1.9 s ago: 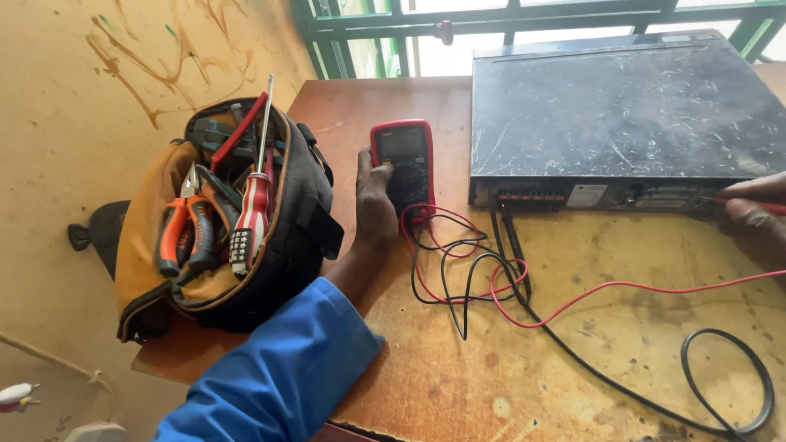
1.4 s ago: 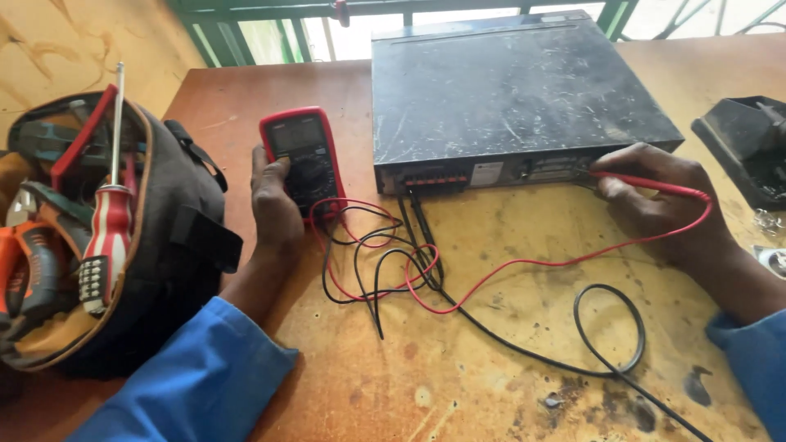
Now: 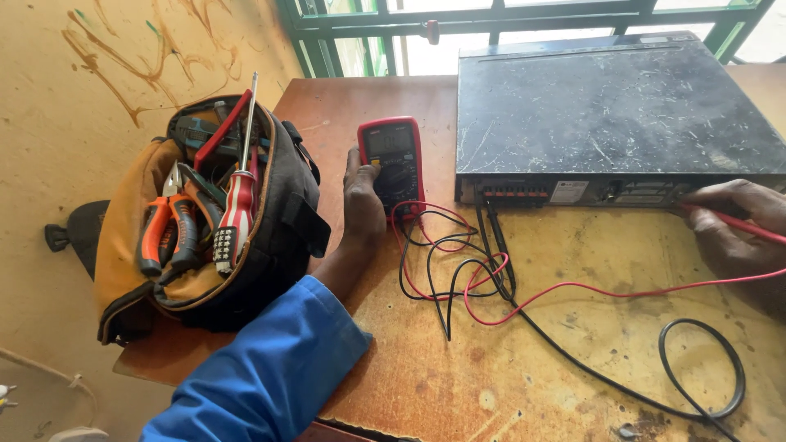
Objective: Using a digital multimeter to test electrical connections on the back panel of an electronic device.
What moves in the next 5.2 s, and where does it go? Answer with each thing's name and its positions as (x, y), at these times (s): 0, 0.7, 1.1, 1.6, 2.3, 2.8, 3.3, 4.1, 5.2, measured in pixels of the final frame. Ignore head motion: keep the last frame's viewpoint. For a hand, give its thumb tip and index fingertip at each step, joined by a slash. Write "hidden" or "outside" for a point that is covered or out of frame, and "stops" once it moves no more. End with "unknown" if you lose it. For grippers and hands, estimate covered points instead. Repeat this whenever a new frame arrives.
red test probe with lead: (739, 225) (766, 217) (769, 232) (697, 235) stops
left hand: (375, 167)/(386, 153) (377, 162)/(371, 139) (377, 163)/(387, 154) (382, 163)/(385, 152) (378, 162)/(388, 155) (381, 162)/(388, 152) (379, 161)/(389, 148) (380, 160)/(391, 152) (389, 162)/(400, 156)
right hand: (695, 206)/(683, 202) (716, 204)/(707, 198) (715, 221)/(709, 203) (659, 222)/(678, 198) (679, 220)/(694, 230) (694, 225)/(680, 214) (684, 214)/(684, 215) stops

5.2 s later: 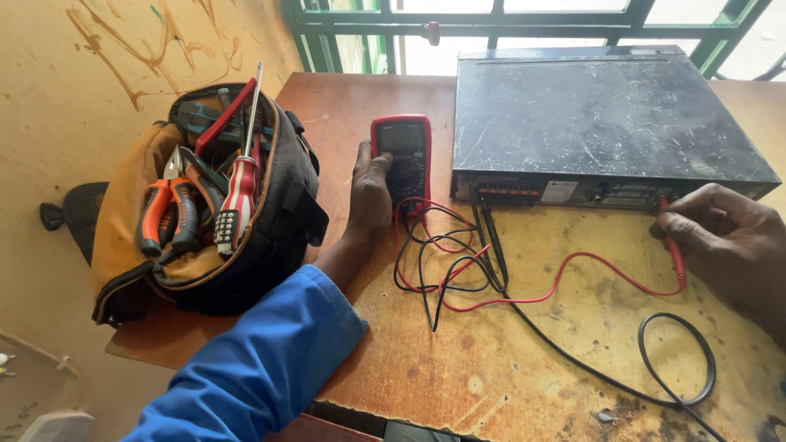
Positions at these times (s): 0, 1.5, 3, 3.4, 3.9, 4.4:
red digital multimeter: (402, 163) (403, 170) (581, 102) stops
left hand: (387, 157)/(397, 151) (389, 161)/(400, 149) (561, 106)/(551, 70) (562, 140)/(549, 74) (560, 139)/(553, 77) (559, 141)/(553, 83)
right hand: (663, 217)/(663, 219) (663, 224)/(667, 226) (668, 216)/(670, 214) (677, 228)/(665, 212) (670, 231)/(662, 212) (666, 240)/(663, 217)

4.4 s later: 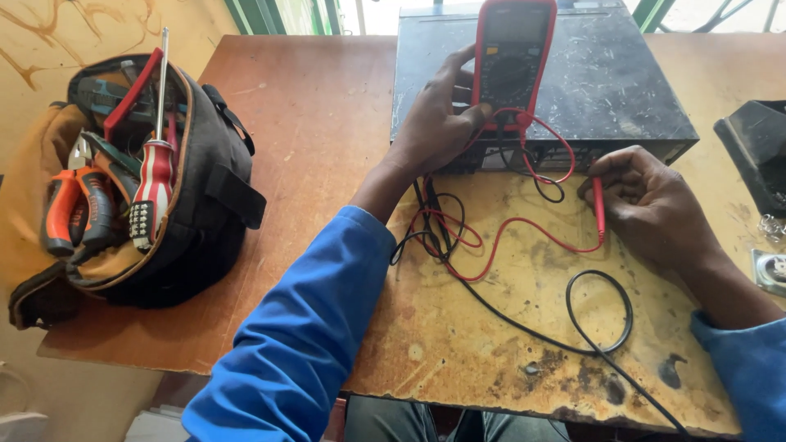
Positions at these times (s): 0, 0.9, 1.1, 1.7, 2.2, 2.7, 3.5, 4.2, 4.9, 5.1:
red test probe with lead: (599, 205) (609, 200) (608, 217) (654, 199) (659, 202) (647, 198) (634, 200) (639, 202) (633, 189) (634, 189)
right hand: (592, 200)/(590, 178) (584, 183)/(601, 176) (586, 197)/(597, 196) (632, 193)/(634, 181) (638, 195)/(637, 183) (628, 188)/(632, 177) (625, 198)/(605, 180) (656, 199)/(612, 186) (624, 183)/(630, 163) (624, 183)/(622, 158)

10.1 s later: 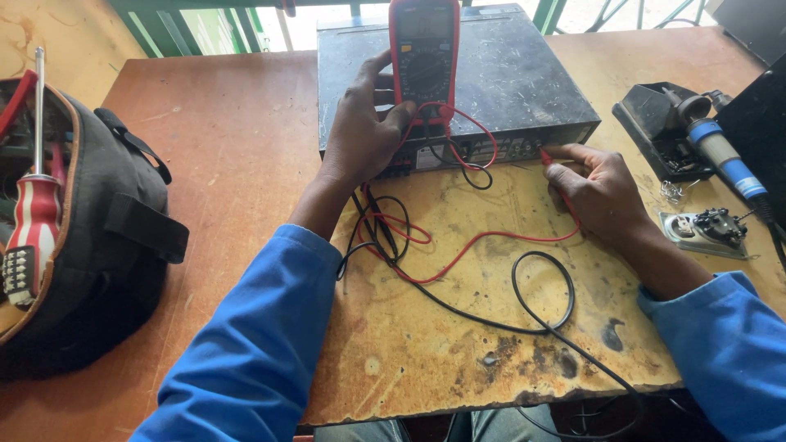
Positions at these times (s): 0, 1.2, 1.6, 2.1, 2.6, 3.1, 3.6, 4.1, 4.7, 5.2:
right hand: (550, 168)/(540, 156) (552, 179)/(537, 169) (547, 177)/(535, 166) (536, 172)/(534, 161) (546, 171)/(539, 167) (542, 173)/(538, 167) (541, 177)/(535, 164) (541, 177)/(534, 164) (538, 176)/(538, 174) (541, 179)/(526, 176)

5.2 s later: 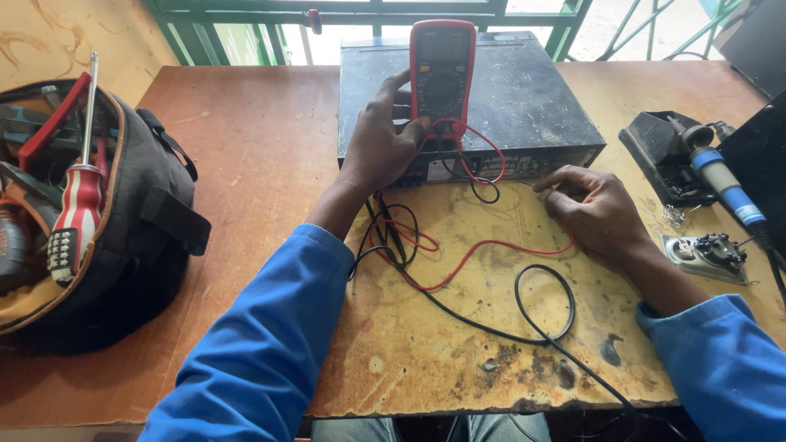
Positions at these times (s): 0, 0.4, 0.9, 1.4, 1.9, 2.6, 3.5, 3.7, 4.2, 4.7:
red test probe with lead: (558, 212) (556, 215) (545, 209) (517, 201) (505, 200) (506, 198) (445, 237) (448, 224) (448, 234) (443, 235)
left hand: (427, 121)/(416, 67) (428, 120)/(415, 67) (428, 121)/(415, 67) (427, 120)/(414, 67) (428, 121)/(415, 69) (427, 121)/(415, 69) (416, 178)/(409, 63) (416, 173)/(409, 63) (420, 171)/(412, 66) (415, 166)/(411, 69)
right hand: (547, 197)/(532, 194) (559, 192)/(536, 197) (514, 213)/(524, 202) (498, 197)/(486, 174) (485, 182)/(480, 174) (487, 185)/(479, 172) (424, 222)/(424, 218) (435, 207)/(431, 204) (433, 222)/(423, 207) (430, 221)/(420, 198)

